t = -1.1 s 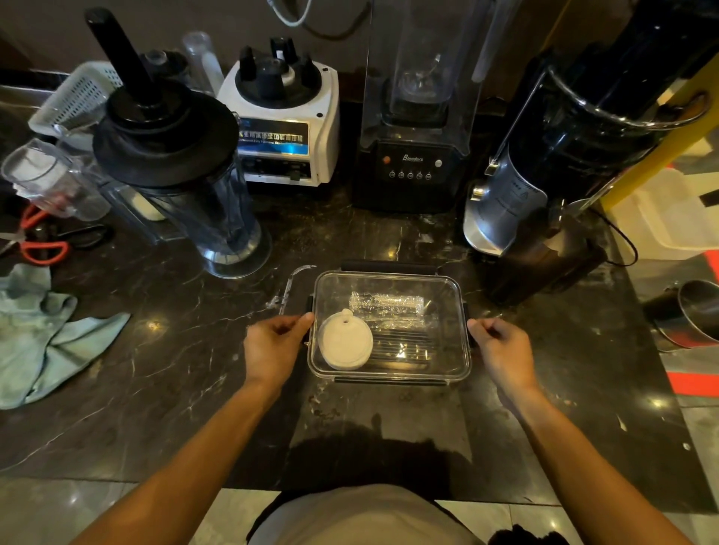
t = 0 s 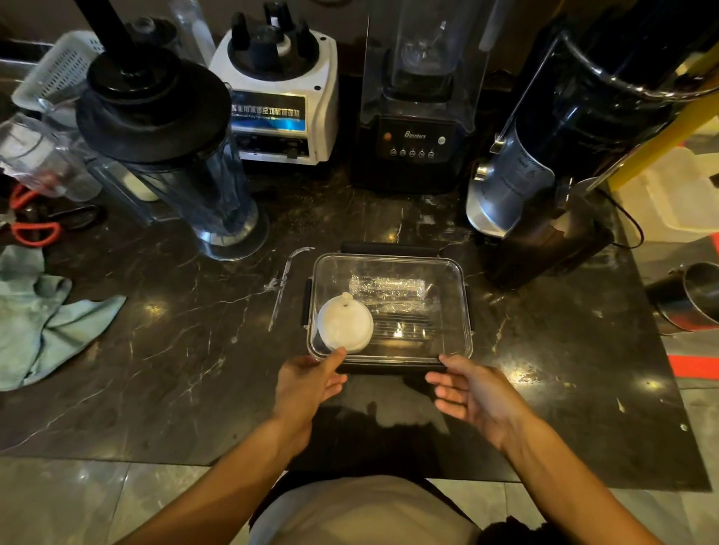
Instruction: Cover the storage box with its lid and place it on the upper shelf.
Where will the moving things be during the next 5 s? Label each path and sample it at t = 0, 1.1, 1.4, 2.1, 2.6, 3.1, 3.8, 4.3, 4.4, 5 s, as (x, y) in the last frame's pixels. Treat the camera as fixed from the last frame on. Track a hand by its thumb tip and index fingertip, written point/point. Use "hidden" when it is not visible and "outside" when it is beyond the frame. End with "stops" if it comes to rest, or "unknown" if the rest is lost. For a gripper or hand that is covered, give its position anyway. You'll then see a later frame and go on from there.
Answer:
clear plastic storage box with black-latched lid: (389, 310) (388, 307) (390, 306) (386, 307) (386, 308) (389, 306) (391, 298) (407, 216) (416, 185) outside
left hand: (342, 352)/(334, 355) (343, 358)/(323, 295) (318, 288)/(318, 281) (386, 255)/(387, 231) (390, 261)/(387, 260) (347, 276)/(324, 261) (332, 299)/(330, 307) (319, 220)/(331, 223) (318, 184)/(333, 192) outside
right hand: (439, 360)/(432, 364) (433, 366)/(456, 319) (472, 306)/(462, 310) (403, 338)/(423, 264) (405, 363)/(426, 293) (445, 304)/(457, 299) (456, 303)/(450, 298) (501, 226)/(479, 228) (521, 204)/(492, 207) outside

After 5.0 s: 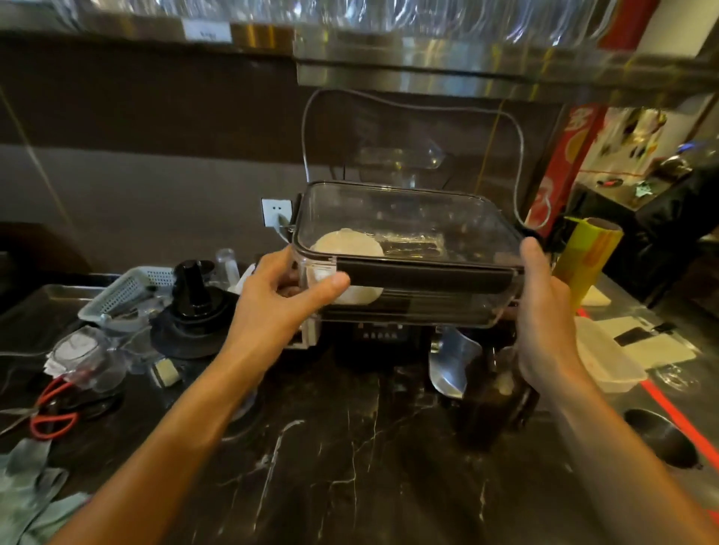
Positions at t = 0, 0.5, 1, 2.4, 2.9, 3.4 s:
clear plastic storage box with black-latched lid: (407, 255) (464, 140) outside outside outside outside
left hand: (347, 280)/(331, 251) (364, 178)/(340, 154) outside outside outside (520, 12)/outside
right hand: (526, 242)/(477, 263) (689, 86)/(590, 152) outside outside outside/(659, 1) outside/(646, 21)

